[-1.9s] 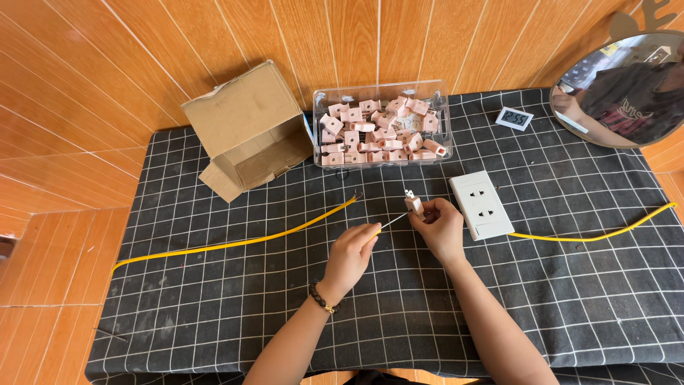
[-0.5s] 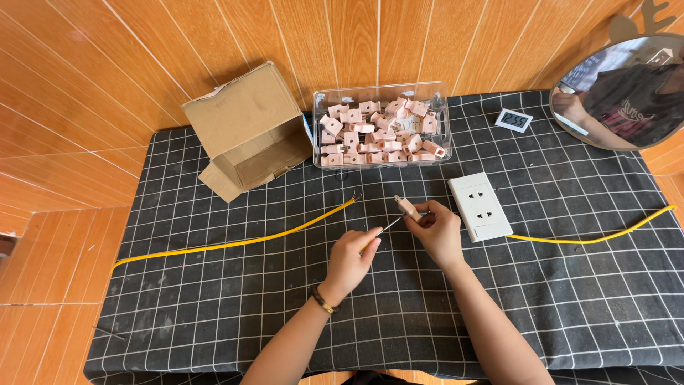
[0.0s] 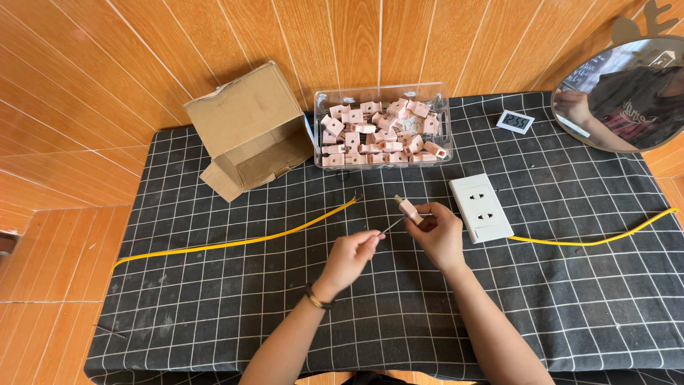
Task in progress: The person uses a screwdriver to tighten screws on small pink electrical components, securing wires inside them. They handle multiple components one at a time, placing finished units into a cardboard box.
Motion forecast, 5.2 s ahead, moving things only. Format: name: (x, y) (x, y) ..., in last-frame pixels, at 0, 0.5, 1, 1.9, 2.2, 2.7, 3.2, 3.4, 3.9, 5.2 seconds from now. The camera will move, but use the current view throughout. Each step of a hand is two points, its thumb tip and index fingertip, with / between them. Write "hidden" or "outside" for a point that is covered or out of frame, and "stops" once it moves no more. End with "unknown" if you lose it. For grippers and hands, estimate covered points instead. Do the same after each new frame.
yellow and blue screwdriver: (379, 234) (378, 253) (382, 234) (365, 233) (362, 239) stops
pink plug: (409, 210) (411, 211) (405, 212) (413, 206) (395, 218) (307, 178) (288, 159) (280, 151) (261, 133) (261, 133)
open cardboard box: (252, 132) (252, 132) (252, 132) (252, 132) (252, 132) (252, 132) (252, 132) (252, 132) (251, 125) (216, 137)
left hand: (379, 240)/(384, 235) (382, 247)/(396, 237) (379, 244)/(386, 231) (364, 238)/(368, 229) (377, 239)/(375, 224) (307, 189)/(300, 183) (291, 128)/(288, 129) (292, 125)/(287, 123) (264, 136)/(270, 121) (212, 133)/(215, 114)
right hand: (408, 222)/(417, 211) (407, 221)/(415, 208) (403, 225)/(412, 213) (410, 215)/(417, 205) (391, 228)/(394, 214) (371, 242)/(370, 230) (372, 245)/(369, 242) stops

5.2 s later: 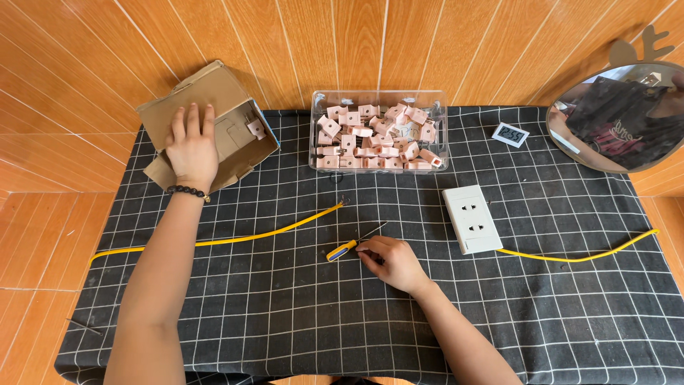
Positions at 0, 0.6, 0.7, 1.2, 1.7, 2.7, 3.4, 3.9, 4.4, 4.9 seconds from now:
yellow and blue screwdriver: (353, 244) (353, 244) (353, 244) (353, 244) (353, 244) (361, 212) (359, 228) (365, 233) (359, 227) (360, 226)
pink plug: (328, 151) (328, 151) (332, 156) (351, 184) (371, 213) (410, 216) stops
left hand: (204, 126)/(209, 106) (306, 145)/(310, 142) (328, 159)/(331, 150) (335, 148)/(335, 147) (362, 206)/(364, 183) (334, 209)/(350, 206) (350, 236)/(348, 227) (357, 241)/(358, 233) (350, 232)/(355, 229) (355, 232)/(356, 214)
right hand: (361, 254)/(358, 251) (361, 255)/(358, 252) (362, 254)/(359, 251) (362, 251)/(360, 247) (390, 227)/(375, 217) (425, 212)/(404, 198) (422, 216)/(403, 198) (419, 216)/(403, 198) (407, 218)/(405, 205) (408, 219)/(409, 203)

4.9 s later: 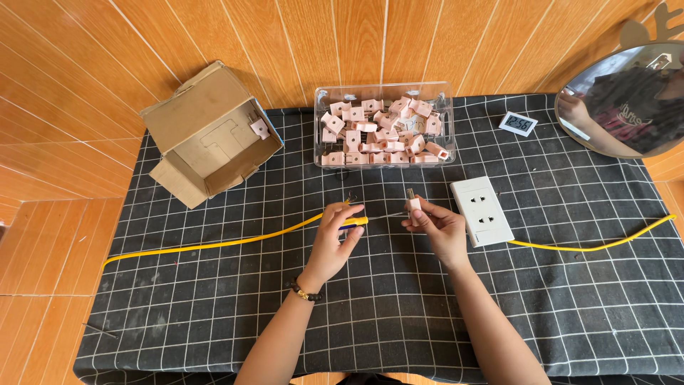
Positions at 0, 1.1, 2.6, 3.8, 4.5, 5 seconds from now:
left hand: (362, 227)/(362, 209) (360, 223)/(364, 217) (359, 223)/(364, 222) (353, 219)/(361, 225) (361, 226)/(361, 211) (360, 224)/(360, 216)

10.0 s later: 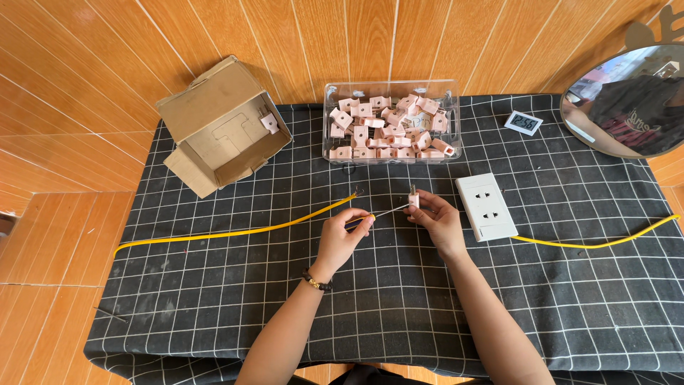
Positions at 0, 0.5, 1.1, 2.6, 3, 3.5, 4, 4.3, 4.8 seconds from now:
pink plug: (414, 202) (401, 205) (398, 215) (398, 215) (398, 215) (398, 215) (402, 214) (396, 218) (396, 218)
right hand: (409, 208)/(416, 191) (411, 206)/(417, 191) (420, 198)/(418, 195) (405, 213)/(403, 206) (411, 215)/(408, 209) (419, 217)/(421, 204) (413, 214)/(416, 208) (412, 220)/(402, 208) (413, 220)/(411, 208)

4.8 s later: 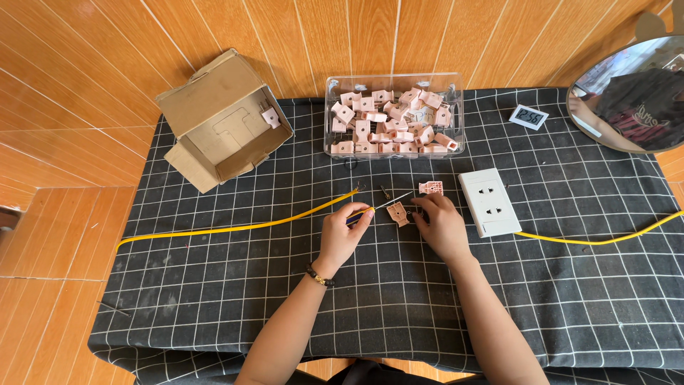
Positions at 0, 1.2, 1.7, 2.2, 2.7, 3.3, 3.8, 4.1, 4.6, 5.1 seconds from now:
small metal plug prong: (417, 206) (437, 193) (426, 189) (437, 195) (424, 194) (425, 197) (422, 196) (426, 198) (437, 199) (440, 204)
left hand: (373, 210)/(370, 208) (371, 209)/(370, 206) (372, 209)/(371, 207) (373, 210)/(371, 208) (372, 210)/(370, 208) (372, 209)/(370, 208) (371, 211)/(370, 207) (377, 217)/(375, 209) (376, 222)/(377, 213) (378, 225)/(380, 216)
right hand: (415, 215)/(413, 203) (444, 192)/(438, 182) (434, 198)/(431, 179) (430, 193)/(431, 191) (428, 201)/(419, 186) (428, 195)/(424, 194) (429, 196)/(423, 187) (434, 196)/(430, 192) (440, 196)/(433, 191) (442, 200)/(434, 199)

